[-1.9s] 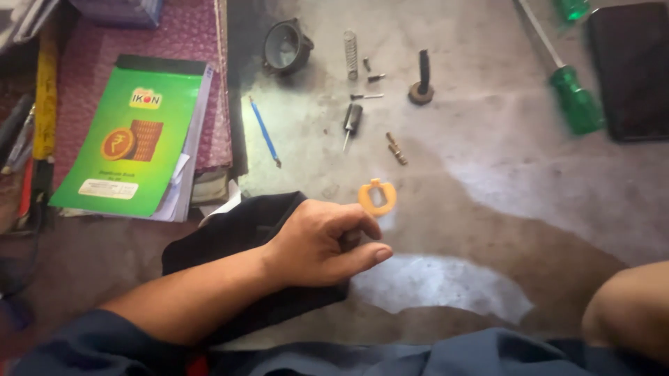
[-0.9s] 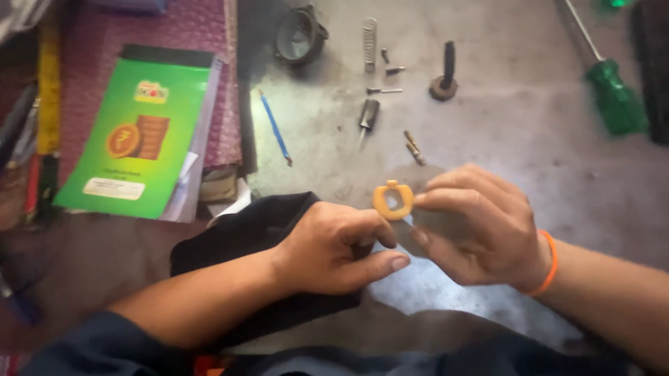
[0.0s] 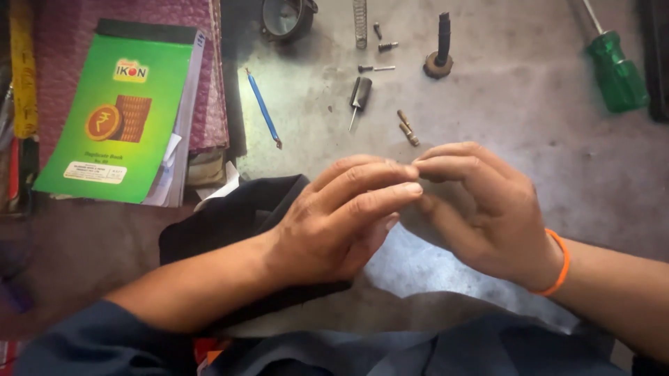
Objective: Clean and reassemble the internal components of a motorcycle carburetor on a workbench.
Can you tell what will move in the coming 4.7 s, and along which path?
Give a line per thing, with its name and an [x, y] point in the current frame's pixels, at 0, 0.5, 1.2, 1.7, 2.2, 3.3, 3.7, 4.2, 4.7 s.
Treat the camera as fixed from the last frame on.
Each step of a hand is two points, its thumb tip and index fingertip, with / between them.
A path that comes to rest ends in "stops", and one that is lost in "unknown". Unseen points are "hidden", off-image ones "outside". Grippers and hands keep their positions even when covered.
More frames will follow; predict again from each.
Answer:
left hand: [395, 216]/[410, 186] [373, 202]/[371, 160] [364, 204]/[355, 200] [358, 181]/[343, 129] [378, 248]/[348, 162] [318, 244]/[298, 198] [374, 187]/[349, 118] [386, 209]/[365, 130] [379, 190]/[371, 145]
right hand: [429, 192]/[432, 163] [430, 192]/[457, 137] [475, 187]/[465, 201] [440, 182]/[446, 162] [462, 225]/[505, 155] [380, 196]/[413, 119] [386, 189]/[423, 108] [424, 161]/[431, 110] [435, 184]/[440, 147]

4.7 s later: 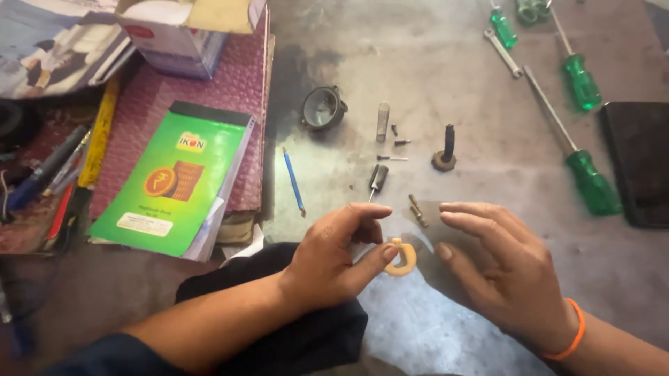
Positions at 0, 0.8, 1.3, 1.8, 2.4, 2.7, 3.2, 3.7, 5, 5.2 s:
thick brass jet tube: [419, 216] [419, 216] [419, 216] [419, 216] [419, 216] [419, 216] [419, 216] [419, 216] [441, 207] [443, 208]
left hand: [392, 251]/[387, 212] [388, 246]/[386, 231] [390, 244]/[386, 237] [391, 243]/[388, 243] [391, 245]/[389, 245] [390, 245]/[388, 244] [393, 246]/[388, 247] [385, 236]/[373, 248] [389, 239]/[376, 250] [389, 240]/[375, 249]
right hand: [442, 250]/[446, 217] [436, 256]/[434, 230] [436, 252]/[436, 229] [435, 249]/[435, 227] [434, 249]/[434, 229] [433, 249]/[433, 228] [438, 244]/[439, 226] [441, 234]/[442, 217] [444, 218]/[445, 202] [445, 221]/[444, 204]

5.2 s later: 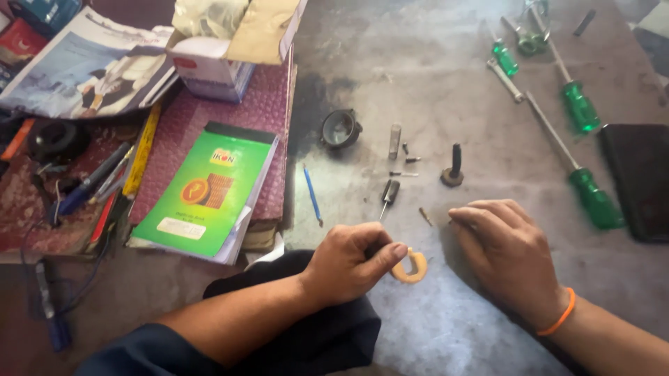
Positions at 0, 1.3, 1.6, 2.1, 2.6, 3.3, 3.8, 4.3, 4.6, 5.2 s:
right hand: [456, 231]/[454, 215] [444, 229]/[446, 214] [454, 221]/[456, 210] [453, 224]/[449, 208] [453, 225]/[447, 211] [452, 231]/[443, 212] [445, 233]/[443, 211] [442, 233]/[444, 208] [439, 234]/[443, 207] [432, 244]/[421, 220]

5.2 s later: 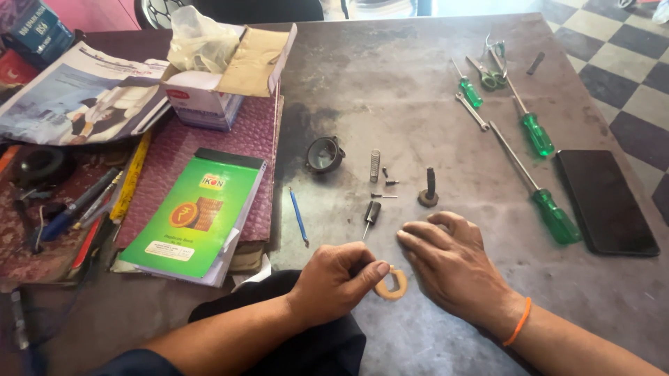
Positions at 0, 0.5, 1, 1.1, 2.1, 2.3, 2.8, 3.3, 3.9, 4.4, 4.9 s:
right hand: [410, 258]/[400, 236] [413, 260]/[407, 246] [427, 256]/[416, 235] [429, 253]/[425, 239] [425, 256]/[428, 245] [425, 257]/[429, 248] [425, 256]/[429, 247] [428, 249]/[427, 235] [427, 254]/[440, 221] [425, 255]/[441, 219] [426, 253]/[425, 237]

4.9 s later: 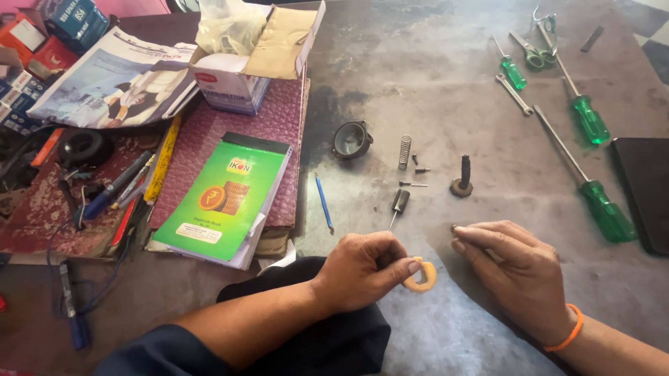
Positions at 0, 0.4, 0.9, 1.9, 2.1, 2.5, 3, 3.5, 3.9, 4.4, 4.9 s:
slim brass jet: [455, 236] [450, 235] [427, 259] [425, 264] [427, 267] [421, 265] [423, 260] [451, 222] [438, 234] [443, 230] [443, 230]
left hand: [415, 265]/[403, 267] [416, 264]/[404, 267] [414, 268]/[413, 250] [416, 274]/[417, 267] [414, 275]/[418, 264] [410, 273]/[414, 266] [411, 268]/[408, 263] [411, 265]/[404, 259] [413, 265]/[403, 265] stops
right hand: [461, 246]/[461, 230] [458, 248]/[458, 236] [451, 270]/[449, 257] [438, 282]/[437, 267] [441, 283]/[439, 270] [440, 284]/[435, 272] [444, 268]/[437, 257] [461, 232]/[464, 224] [448, 244]/[450, 230] [455, 238]/[460, 218] [458, 239]/[462, 221]

